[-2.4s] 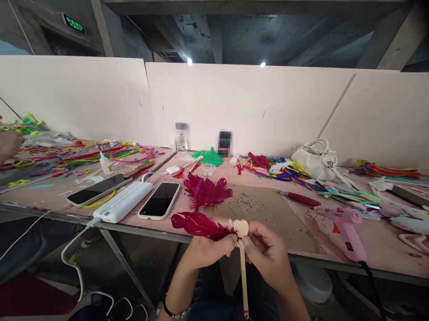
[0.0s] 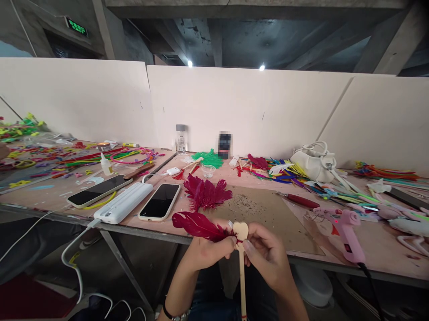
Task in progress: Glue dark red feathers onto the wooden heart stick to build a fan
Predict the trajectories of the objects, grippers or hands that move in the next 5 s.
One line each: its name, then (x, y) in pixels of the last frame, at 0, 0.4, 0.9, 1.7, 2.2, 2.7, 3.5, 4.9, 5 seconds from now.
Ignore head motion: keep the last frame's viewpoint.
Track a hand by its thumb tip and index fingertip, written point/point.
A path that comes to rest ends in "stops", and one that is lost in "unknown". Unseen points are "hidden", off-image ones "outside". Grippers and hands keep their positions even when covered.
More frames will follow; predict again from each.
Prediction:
wooden heart stick with red tassel: (242, 260) (242, 260) (242, 260) (242, 254) (241, 253) (240, 232) (234, 242) (228, 239) (228, 239)
dark red feather: (200, 226) (200, 227) (200, 227) (199, 222) (197, 219) (227, 230) (269, 209) (274, 223) (274, 224)
left hand: (237, 241)/(230, 250) (237, 241)/(230, 250) (237, 240)/(232, 249) (233, 229)/(227, 247) (234, 228)/(227, 242) (230, 221)/(232, 229) (237, 220)/(226, 233) (233, 222)/(227, 230) (232, 222)/(227, 230)
right hand: (242, 238)/(241, 249) (241, 239)/(242, 249) (240, 238)/(243, 248) (240, 237)/(238, 253) (238, 239)/(237, 251) (236, 235)/(237, 255) (255, 222)/(249, 226) (249, 221)/(247, 231) (249, 221)/(246, 231)

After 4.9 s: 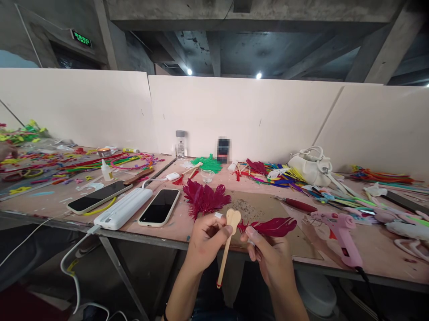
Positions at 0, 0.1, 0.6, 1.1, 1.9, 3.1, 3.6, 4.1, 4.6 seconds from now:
wooden heart stick with red tassel: (227, 243) (227, 243) (224, 245) (230, 236) (230, 234) (228, 237) (227, 240) (241, 220) (260, 223)
dark red feather: (271, 227) (272, 228) (268, 225) (258, 199) (182, 219) (182, 216) (178, 219) (210, 189) (233, 189)
left hand: (232, 226)/(226, 235) (231, 226)/(226, 235) (230, 224)/(223, 234) (222, 215)/(227, 219) (220, 212)/(225, 221) (218, 211)/(223, 221) (221, 213)/(222, 222) (219, 210)/(225, 210) (208, 211)/(204, 210)
right hand: (247, 225)/(246, 235) (247, 225)/(245, 236) (263, 223)/(259, 235) (229, 241)/(224, 256) (227, 242)/(231, 260) (224, 244)/(228, 260) (221, 249)/(225, 262) (235, 228)/(231, 237) (256, 224)/(257, 244)

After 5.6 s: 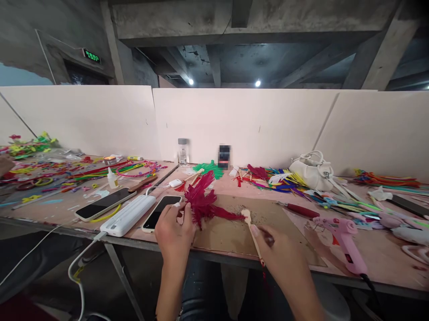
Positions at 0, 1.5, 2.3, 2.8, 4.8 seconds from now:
dark red feather: (200, 189) (204, 190) (208, 202) hidden hidden
dark red feather: hidden hidden hidden (212, 183) (206, 198)
bunch of dark red feathers: (257, 172) (257, 172) (257, 172) (257, 172) (248, 154)
left hand: (188, 205)/(189, 206) (183, 206)/(185, 206) (204, 214)/(203, 218) (200, 207)/(203, 212) (208, 208)/(207, 225)
right hand: (252, 225)/(255, 233) (226, 216)/(226, 210) (250, 221)/(247, 221) (256, 222)/(253, 225) (250, 156)/(253, 153)

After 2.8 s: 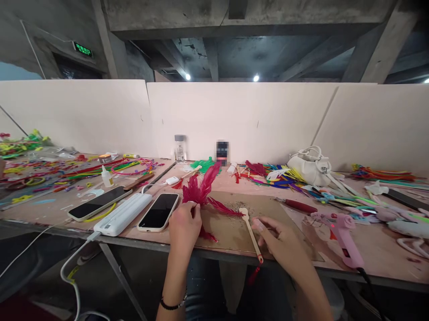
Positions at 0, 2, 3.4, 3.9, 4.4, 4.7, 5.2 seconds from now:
dark red feather: (209, 180) (202, 196) hidden hidden hidden hidden hidden
bunch of dark red feathers: (255, 168) (246, 150) (211, 204) (201, 203) (194, 201) (191, 199) (187, 208)
dark red feather: hidden hidden (241, 200) (247, 207) (263, 212) (265, 209) (282, 209)
left hand: (196, 205)/(199, 210) (204, 206)/(204, 223) (232, 225)/(233, 222) (222, 215)/(216, 205) unknown
right hand: (254, 219)/(250, 222) (247, 152)/(251, 150) (231, 216)/(232, 217) (233, 214)/(231, 211) (250, 208)/(243, 208) (255, 209)/(253, 203) (261, 212)/(262, 209)

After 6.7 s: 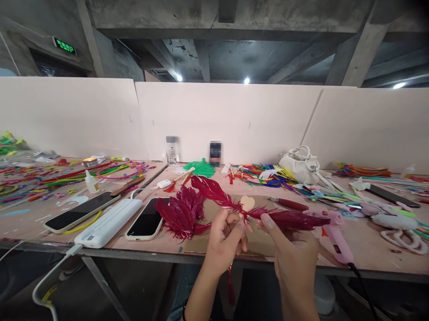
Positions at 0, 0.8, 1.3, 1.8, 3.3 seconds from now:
wooden heart stick with red tassel: (240, 232) (241, 230) (232, 230) stops
dark red feather: (213, 192) (212, 192) (204, 195) stops
dark red feather: (290, 219) (291, 219) (271, 209) stops
left hand: (246, 218)/(242, 222) (246, 213)/(245, 230) (236, 209)/(235, 224) stops
right hand: (262, 213)/(266, 216) (265, 214)/(269, 216) (293, 210)/(296, 211) (258, 213)/(258, 221) (288, 210)/(290, 216)

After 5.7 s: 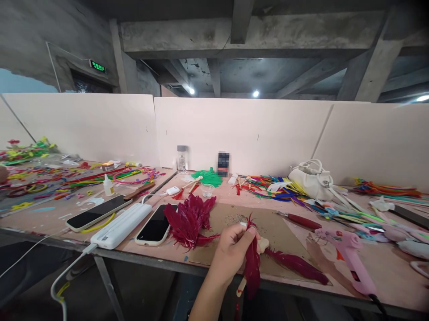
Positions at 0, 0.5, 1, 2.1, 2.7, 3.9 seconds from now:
dark red feather: (252, 260) (250, 264) (248, 265) (247, 240) (248, 237) (236, 265)
pink hot glue gun: (349, 254) (349, 254) (349, 254) (349, 254) (349, 254) (379, 246)
left hand: (257, 226)/(258, 241) (259, 228)/(260, 233) (266, 237)/(263, 252) (259, 235)/(260, 237) (261, 237)/(257, 242) (248, 224)/(248, 232)

